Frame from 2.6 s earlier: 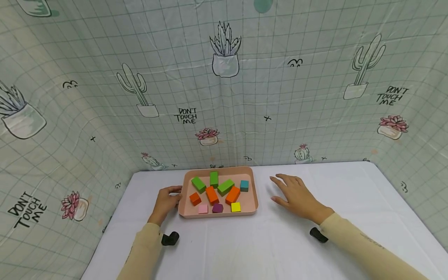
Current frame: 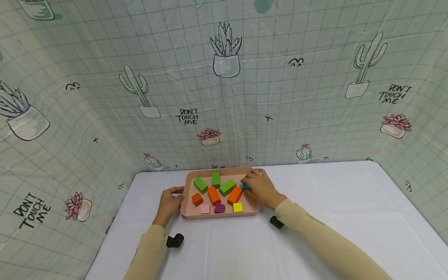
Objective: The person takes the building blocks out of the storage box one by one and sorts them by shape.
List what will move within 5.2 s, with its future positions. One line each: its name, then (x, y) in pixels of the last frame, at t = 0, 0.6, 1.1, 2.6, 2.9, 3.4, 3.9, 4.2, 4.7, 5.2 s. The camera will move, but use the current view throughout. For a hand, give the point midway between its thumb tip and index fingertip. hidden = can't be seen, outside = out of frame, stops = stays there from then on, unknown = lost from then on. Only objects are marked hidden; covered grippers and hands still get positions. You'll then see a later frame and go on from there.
teal cube: (246, 186) (246, 185) (259, 178) (267, 180) stops
right hand: (244, 186) (245, 185) (259, 178) (266, 178) (264, 178) (252, 191) (241, 205) stops

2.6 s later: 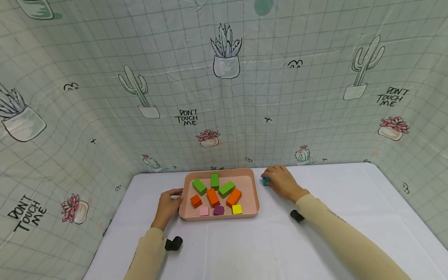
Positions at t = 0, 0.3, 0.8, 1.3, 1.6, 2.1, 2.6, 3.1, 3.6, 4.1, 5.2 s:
yellow cube: (237, 209) (237, 209) (237, 209) (237, 209) (237, 210) (237, 210) (240, 209) (244, 202) (268, 183) (285, 178) (278, 179)
right hand: (265, 180) (263, 179) (251, 192) (240, 207) (237, 209) (237, 211) (240, 209) (246, 202) (270, 183) (287, 178) (277, 178)

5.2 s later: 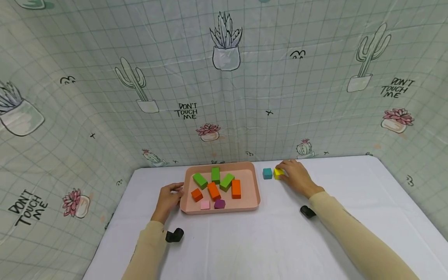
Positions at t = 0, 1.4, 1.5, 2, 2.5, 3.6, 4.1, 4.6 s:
purple cube: (220, 204) (220, 204) (220, 204) (220, 204) (220, 204) (223, 204) (237, 198) (269, 185)
right hand: (278, 172) (275, 169) (271, 170) (248, 185) (229, 199) (222, 204) (237, 198) (271, 184)

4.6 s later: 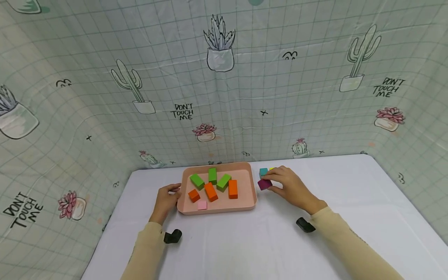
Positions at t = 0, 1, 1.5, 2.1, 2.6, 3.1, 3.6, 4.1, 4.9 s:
purple cube: (265, 184) (287, 175) (285, 174) stops
right hand: (267, 184) (288, 174) (286, 173) (285, 171) (285, 171) (284, 171) (282, 169) (256, 180) (235, 187)

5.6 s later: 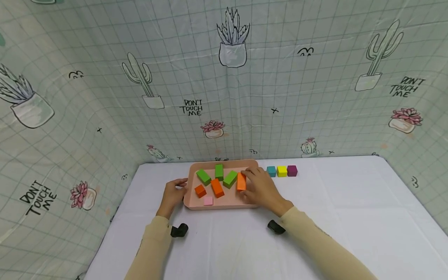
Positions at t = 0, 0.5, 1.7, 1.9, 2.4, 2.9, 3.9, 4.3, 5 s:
long orange block: (242, 182) (262, 180) (278, 192) stops
right hand: (242, 182) (264, 180) (278, 191) (278, 190) (277, 191) (276, 191) (256, 194) (247, 188) (234, 181)

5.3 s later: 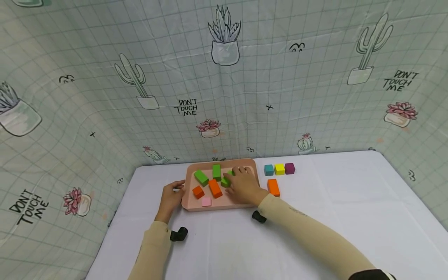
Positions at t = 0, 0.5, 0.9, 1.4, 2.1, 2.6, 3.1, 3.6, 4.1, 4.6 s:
long green block: (228, 180) (233, 183) (235, 185) (246, 181) (282, 177) (289, 181) (286, 186) stops
right hand: (227, 181) (232, 182) (236, 184) (249, 179) (285, 177) (291, 181) (288, 184) (286, 185) (268, 182) (245, 188)

